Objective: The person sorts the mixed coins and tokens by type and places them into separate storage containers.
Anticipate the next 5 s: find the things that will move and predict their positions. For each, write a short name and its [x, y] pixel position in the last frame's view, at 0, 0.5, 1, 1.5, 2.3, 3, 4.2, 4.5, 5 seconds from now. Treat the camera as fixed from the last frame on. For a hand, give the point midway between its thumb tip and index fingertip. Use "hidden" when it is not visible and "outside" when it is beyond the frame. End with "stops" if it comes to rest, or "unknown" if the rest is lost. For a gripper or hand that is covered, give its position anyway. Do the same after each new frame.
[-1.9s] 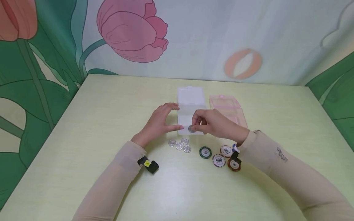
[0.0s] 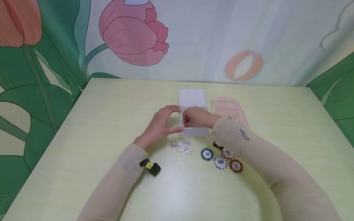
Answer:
right hand: [185, 124] [186, 122] [190, 129] [188, 142] [188, 149] stops

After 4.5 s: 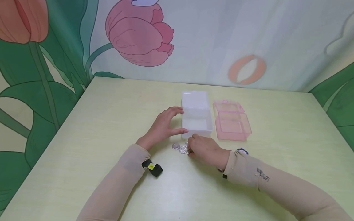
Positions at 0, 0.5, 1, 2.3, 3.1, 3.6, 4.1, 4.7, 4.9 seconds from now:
silver coin: [190, 152] [190, 152] [190, 153] [195, 129] [191, 126] [191, 127] stops
right hand: [190, 149] [190, 149] [189, 149] [194, 126] [190, 124] [190, 126] [191, 126] [190, 121] [192, 120]

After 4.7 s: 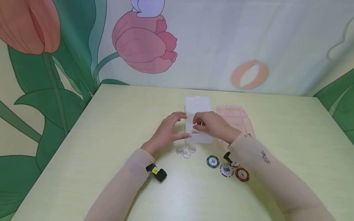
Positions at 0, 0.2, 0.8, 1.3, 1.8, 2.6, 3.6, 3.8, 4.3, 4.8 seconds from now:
right hand: [193, 125] [195, 124] [197, 135] [190, 148] [188, 152] stops

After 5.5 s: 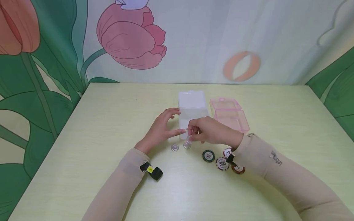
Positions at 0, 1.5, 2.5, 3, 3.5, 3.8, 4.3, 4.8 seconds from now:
silver coin: [189, 140] [187, 126] stops
right hand: [189, 137] [186, 124] [188, 124] [188, 123] [188, 124] [187, 127] [184, 137] [181, 145]

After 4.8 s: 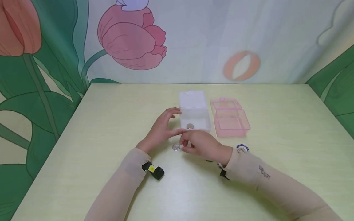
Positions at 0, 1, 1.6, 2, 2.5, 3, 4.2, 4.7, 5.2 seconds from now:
silver coin: [176, 147] [176, 147] [175, 147] [175, 146] [175, 147] [175, 147] [183, 143] [190, 130] [192, 122]
right hand: [182, 144] [180, 145] [177, 145] [177, 143] [177, 143] [176, 141] [184, 141] [191, 128] [193, 120]

